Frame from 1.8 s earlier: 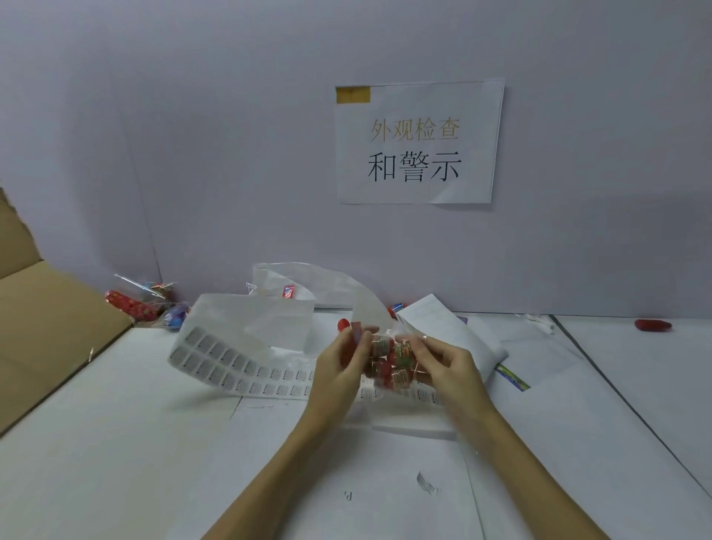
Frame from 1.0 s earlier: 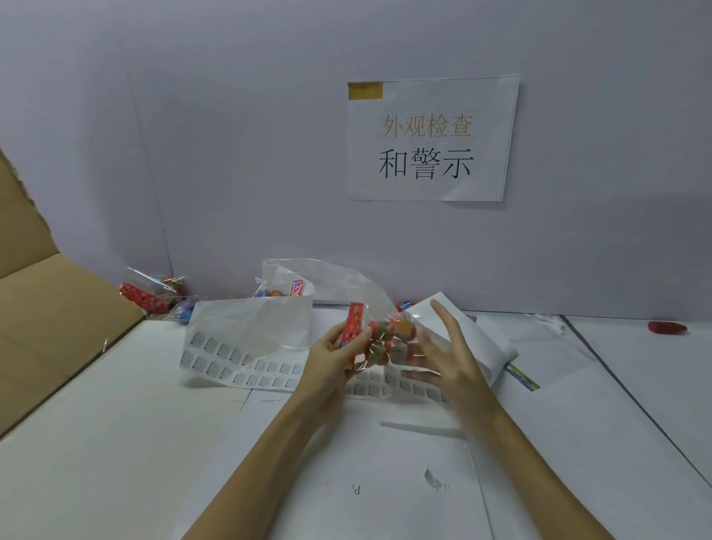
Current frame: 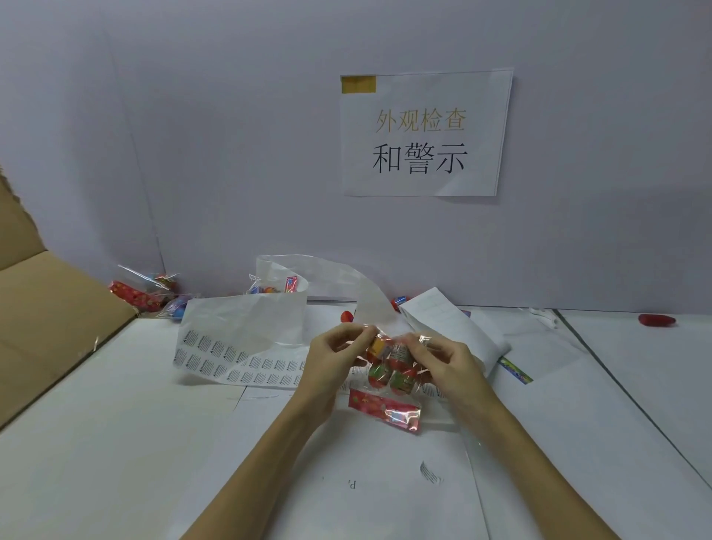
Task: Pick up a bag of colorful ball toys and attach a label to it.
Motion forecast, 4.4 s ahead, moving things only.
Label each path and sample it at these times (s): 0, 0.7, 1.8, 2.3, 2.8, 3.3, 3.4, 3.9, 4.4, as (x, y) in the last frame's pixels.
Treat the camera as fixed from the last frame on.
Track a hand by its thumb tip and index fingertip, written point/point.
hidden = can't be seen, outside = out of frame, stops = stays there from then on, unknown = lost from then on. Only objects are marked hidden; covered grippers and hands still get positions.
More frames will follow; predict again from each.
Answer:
clear bag of red ball toys with red header: (389, 374) (382, 354) (408, 356) (389, 331) (349, 321) (358, 314) stops
long white strip of sticker labels: (289, 369) (289, 369) (289, 369) (289, 369) (289, 369) (301, 373) (306, 374) (317, 351) (312, 363)
left hand: (372, 326)/(376, 334) (372, 330)/(349, 311) (391, 340)/(395, 336) (378, 333)/(383, 330) (361, 322)/(323, 295) (397, 356)/(381, 319) (391, 368)/(384, 323) (381, 349)/(376, 307) (363, 371)/(383, 328)
right hand: (409, 335)/(397, 337) (404, 348)/(393, 316) (429, 325)/(420, 329) (397, 353)/(395, 337) (420, 346)/(410, 320) (409, 367)/(403, 333) (412, 361)/(401, 334) (450, 352)/(428, 329) (428, 357)/(422, 350)

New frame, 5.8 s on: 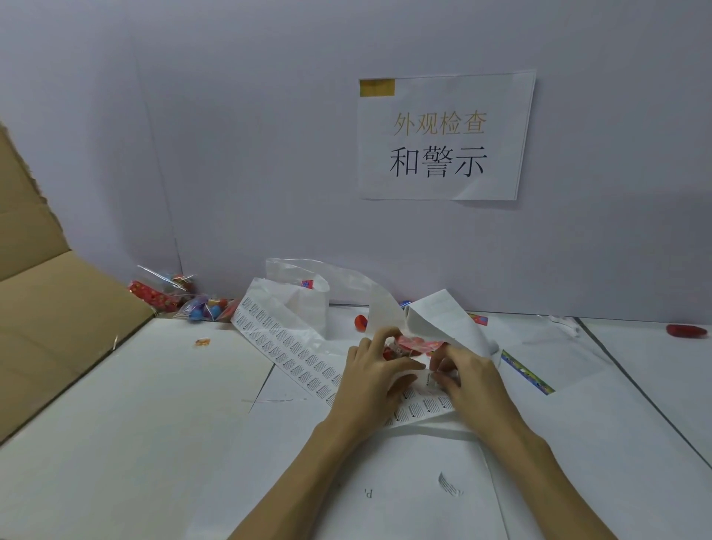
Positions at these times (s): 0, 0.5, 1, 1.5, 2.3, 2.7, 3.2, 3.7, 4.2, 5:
clear bag of red ball toys with red header: (403, 350) (396, 346) (395, 346) (394, 345) (356, 317) (389, 322) (390, 324) (397, 325) (393, 351) (378, 354)
long white strip of sticker labels: (325, 379) (322, 379) (322, 379) (321, 378) (352, 391) stops
small white printed label: hidden (429, 379) (426, 380) (426, 380) (422, 336) (409, 346) (408, 348) (408, 345) (400, 347) (387, 348)
left hand: (409, 376)/(421, 366) (406, 366)/(408, 364) (404, 366)/(406, 362) (403, 367)/(406, 363) (367, 324)/(372, 304) (386, 341)/(408, 321) (406, 346)/(414, 322) (407, 347)/(416, 315) (387, 316)/(347, 279) (353, 311)/(359, 319)
right hand: (434, 375)/(434, 369) (443, 374)/(430, 374) (445, 374)/(426, 367) (436, 380)/(424, 374) (431, 337)/(434, 334) (418, 346)/(429, 322) (416, 348)/(425, 324) (414, 342)/(409, 337) (414, 346)/(417, 357) (398, 360)/(389, 358)

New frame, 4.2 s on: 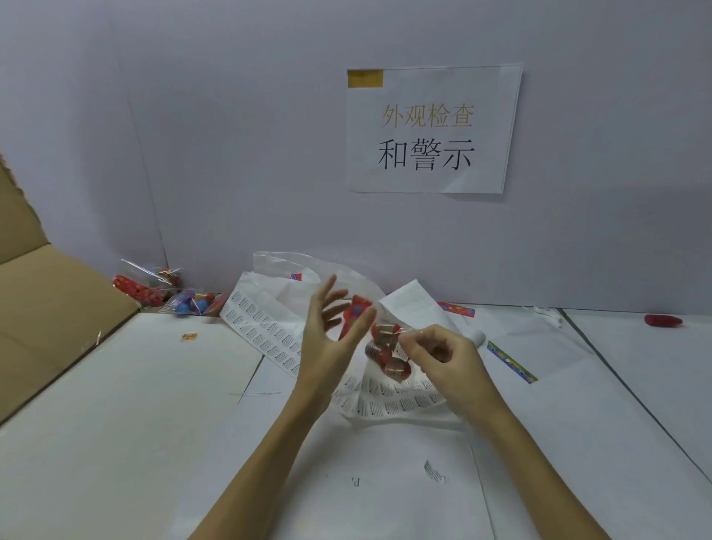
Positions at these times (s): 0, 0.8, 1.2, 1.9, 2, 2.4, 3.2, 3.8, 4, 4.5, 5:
clear bag of red ball toys with red header: (380, 343) (366, 345) (378, 355) (377, 317) (378, 324) (393, 310) hidden hidden hidden hidden hidden
clear bag of multicolored ball toys with red header: (288, 278) (288, 278) (288, 278) (288, 278) (288, 278) (288, 278) (288, 278) (288, 278) (288, 278) (280, 290) (324, 265)
long white strip of sticker labels: (337, 381) (337, 381) (337, 381) (337, 381) (337, 381) (337, 381) (337, 381) (302, 354) (331, 371) (328, 372) (343, 367)
small white printed label: (388, 338) (375, 340) (393, 342) (404, 333) (405, 332) (411, 327) hidden hidden hidden hidden hidden
left hand: (375, 308)/(335, 271) (341, 304)/(347, 312) (359, 306)/(347, 291) (369, 306)/(350, 292) (374, 316)/(347, 288) (380, 314)/(347, 284) (366, 326)/(371, 329) (351, 329)/(361, 320) (295, 288)/(296, 278) (284, 296)/(282, 298) (360, 306)/(337, 282)
right hand: (402, 337)/(404, 348) (385, 351)/(376, 349) (403, 345)/(391, 340) (406, 342)/(398, 311) (403, 349)/(392, 316) (397, 344)/(405, 326) (542, 285)/(503, 275) (382, 378)/(385, 349) (384, 379)/(387, 353) (387, 376)/(388, 353) (388, 363)/(387, 344)

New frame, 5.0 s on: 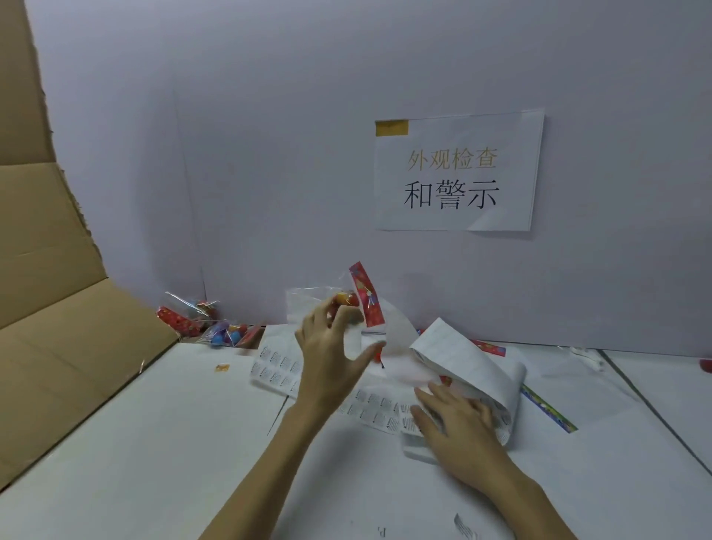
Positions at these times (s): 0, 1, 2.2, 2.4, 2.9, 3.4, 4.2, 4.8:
clear bag of multicolored ball toys with red header: (352, 303) (413, 382) (418, 359) (423, 353) (366, 347) (378, 359) (370, 326) (422, 354)
long white strip of sticker labels: (369, 405) (381, 430) (381, 430) (381, 430) (381, 430) (405, 415) (392, 388) (345, 371)
left hand: (386, 343)/(364, 319) (389, 350)/(394, 355) (406, 355)/(407, 339) (409, 356)/(398, 328) (372, 355)/(390, 352) (406, 383)/(397, 388) (394, 357)/(389, 353) (425, 397)/(425, 372)
right hand: (415, 403)/(414, 383) (447, 368)/(438, 366) (415, 392)/(428, 369) (415, 385)/(432, 366) (468, 390)/(448, 362) (468, 386)/(453, 364) (464, 404)/(450, 376) (428, 406)/(433, 386)

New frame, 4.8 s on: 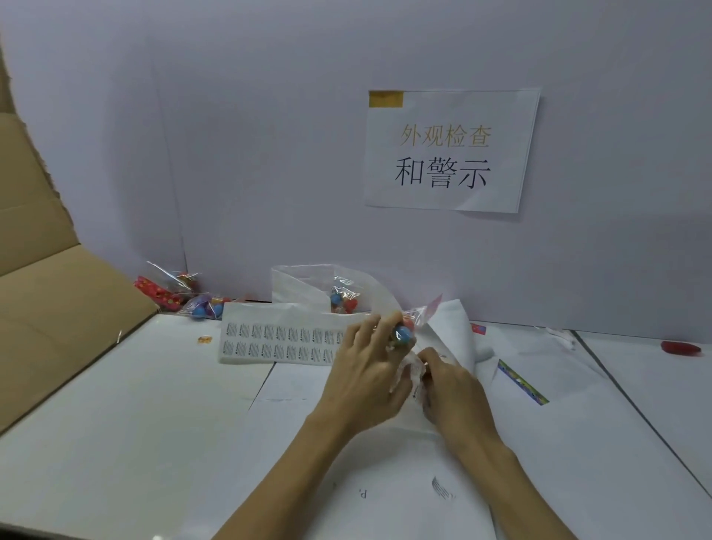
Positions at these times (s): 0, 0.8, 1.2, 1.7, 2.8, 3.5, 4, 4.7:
clear bag of multicolored ball toys with red header: (407, 328) (365, 323) (350, 317) (346, 316) (344, 317) (403, 343) (394, 339) (388, 333)
long white strip of sticker labels: (332, 343) (371, 389) (360, 394) (358, 392) (355, 390) (362, 352) (343, 328) (338, 327)
left hand: (409, 370)/(409, 346) (381, 352)/(369, 353) (375, 344)/(357, 354) (365, 341)/(353, 354) (363, 339)/(351, 350) (379, 370)/(387, 370) (395, 377)/(382, 373) (392, 366)/(378, 368)
right hand: (410, 379)/(416, 360) (419, 372)/(419, 370) (426, 378)/(419, 371) (425, 382)/(410, 364) (428, 384)/(407, 362) (421, 378)/(415, 378) (417, 380)/(409, 377) (415, 389)/(408, 384)

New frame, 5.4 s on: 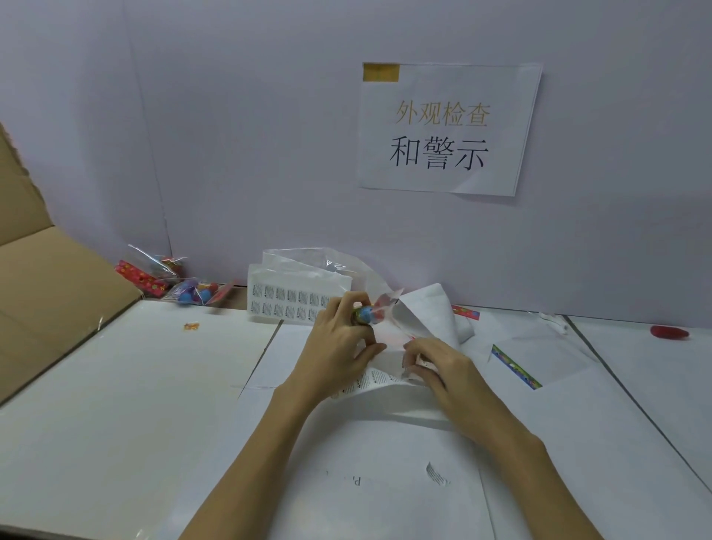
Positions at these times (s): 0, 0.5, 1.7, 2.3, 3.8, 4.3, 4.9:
clear bag of multicolored ball toys with red header: (368, 313) (346, 286) (385, 305) (402, 303) (379, 309) (413, 296) (634, 281)
small white printed label: (407, 371) (436, 323) (405, 331) (418, 322) hidden (433, 321) hidden
left hand: (384, 344)/(371, 346) (361, 305)/(363, 280) (403, 328)/(409, 305) (398, 310)/(358, 250) (362, 298)/(356, 288) (398, 319)/(395, 285) (377, 307)/(390, 289)
right hand: (414, 365)/(411, 368) (444, 318)/(439, 315) (416, 324)/(423, 312) (420, 321)/(417, 320) (421, 326)/(406, 323) (426, 317)/(401, 319) (651, 306)/(624, 287)

